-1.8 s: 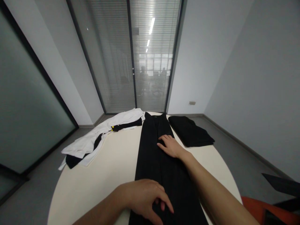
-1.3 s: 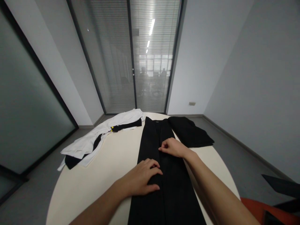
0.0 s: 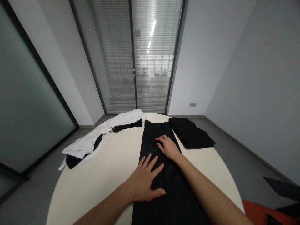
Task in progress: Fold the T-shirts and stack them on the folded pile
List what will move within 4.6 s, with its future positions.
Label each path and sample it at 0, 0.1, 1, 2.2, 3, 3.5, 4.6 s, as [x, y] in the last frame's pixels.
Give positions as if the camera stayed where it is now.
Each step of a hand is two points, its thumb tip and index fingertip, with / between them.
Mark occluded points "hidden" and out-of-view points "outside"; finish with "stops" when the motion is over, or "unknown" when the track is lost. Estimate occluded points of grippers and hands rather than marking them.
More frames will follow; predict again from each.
black trousers: [163, 170] [163, 171] [158, 163] stops
left hand: [165, 196]/[164, 165] [165, 195]/[165, 167] [161, 185]/[165, 165] [159, 181]/[163, 163] [154, 170]/[153, 154] [155, 174]/[156, 157] outside
right hand: [158, 143]/[156, 140] [158, 145]/[155, 141] [145, 126]/[146, 122] [152, 139]/[153, 134] [151, 134]/[153, 130] [157, 133]/[155, 133] [162, 156]/[157, 154]

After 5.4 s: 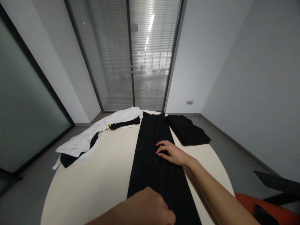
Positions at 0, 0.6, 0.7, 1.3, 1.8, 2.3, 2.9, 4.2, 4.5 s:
black trousers: [157, 159] [157, 160] [157, 160] [157, 160] [157, 160] [157, 160] [157, 159] [156, 150] [156, 150]
left hand: outside outside outside outside [160, 188]/[159, 183] outside/[164, 220] [161, 201]/[164, 197] [148, 155]/[149, 150] [145, 151]/[147, 149]
right hand: [160, 155]/[157, 155] [160, 156]/[157, 155] [160, 157]/[156, 154] [160, 157]/[156, 153] [161, 173]/[162, 176] [161, 172]/[167, 172] [162, 177]/[167, 175] [160, 148]/[158, 147] [160, 145]/[158, 144]

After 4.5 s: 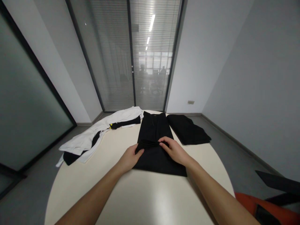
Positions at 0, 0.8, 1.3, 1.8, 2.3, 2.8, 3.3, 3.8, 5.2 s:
black trousers: [156, 148] [157, 153] [156, 168] [157, 162] [156, 172] [156, 175] stops
left hand: [145, 150]/[147, 147] [146, 154]/[148, 153] [141, 178]/[138, 177] [140, 153]/[140, 152] [140, 154]/[141, 153] [137, 158]/[138, 157] [139, 149]/[140, 148] [138, 152]/[140, 151] [134, 143]/[136, 142]
right hand: [160, 144]/[158, 143] [159, 147]/[157, 147] [159, 167]/[158, 166] [159, 149]/[156, 148] [158, 152]/[155, 152] [157, 158]/[154, 157] [159, 148]/[154, 143] [157, 155]/[153, 147] [166, 145]/[162, 140]

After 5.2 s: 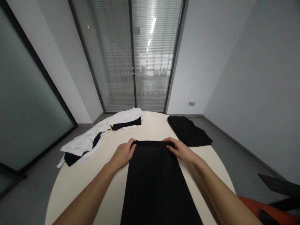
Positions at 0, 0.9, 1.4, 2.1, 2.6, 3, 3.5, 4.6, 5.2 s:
black trousers: [157, 179] [156, 178] [156, 178] [157, 166] [158, 151] [159, 150] [159, 150] [153, 180] [153, 180]
left hand: [135, 145]/[137, 144] [133, 144]/[133, 139] [133, 144]/[133, 136] [147, 158]/[147, 150] [137, 149]/[136, 150] [137, 168]/[136, 162] [136, 169]/[134, 164] [142, 156]/[144, 150] [134, 146]/[134, 138]
right hand: [167, 146]/[163, 141] [170, 143]/[167, 134] [166, 143]/[163, 137] [159, 148]/[159, 143] [157, 150]/[158, 140] unknown

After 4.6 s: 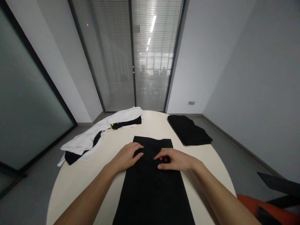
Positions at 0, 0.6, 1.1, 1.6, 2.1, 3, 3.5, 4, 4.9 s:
black trousers: [154, 179] [153, 179] [154, 179] [154, 179] [154, 174] [155, 164] [153, 160] [152, 161] [151, 152]
left hand: [143, 155]/[145, 149] [135, 145]/[134, 137] [134, 146]/[135, 144] [135, 145]/[135, 144] [136, 142]/[134, 139] [132, 155]/[130, 152] [136, 161]/[135, 158] [129, 166]/[130, 164] [138, 166]/[142, 154]
right hand: [159, 168]/[154, 159] [170, 144]/[172, 144] [168, 144]/[168, 142] [166, 144]/[166, 142] [170, 139]/[171, 135] [181, 158]/[180, 153] [178, 162]/[172, 153] [181, 170]/[176, 167] [170, 170]/[166, 155]

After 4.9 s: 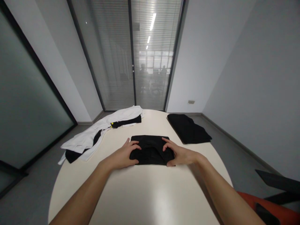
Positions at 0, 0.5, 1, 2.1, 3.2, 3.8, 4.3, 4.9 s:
black trousers: [151, 150] [149, 144] [150, 145] [150, 156] [154, 164] [159, 159] [160, 157] [162, 153]
left hand: [138, 164]/[141, 151] [136, 151]/[134, 153] [134, 156]/[138, 153] [144, 154]/[148, 148] [146, 159]/[147, 156] [159, 176]/[162, 155] [157, 170]/[162, 155] [161, 169]/[161, 152]
right hand: [169, 167]/[165, 153] [167, 151]/[167, 151] [166, 153]/[165, 149] [158, 157]/[154, 150] [164, 144]/[171, 146] [163, 142]/[171, 151] [166, 142]/[170, 145] [168, 141]/[172, 143]

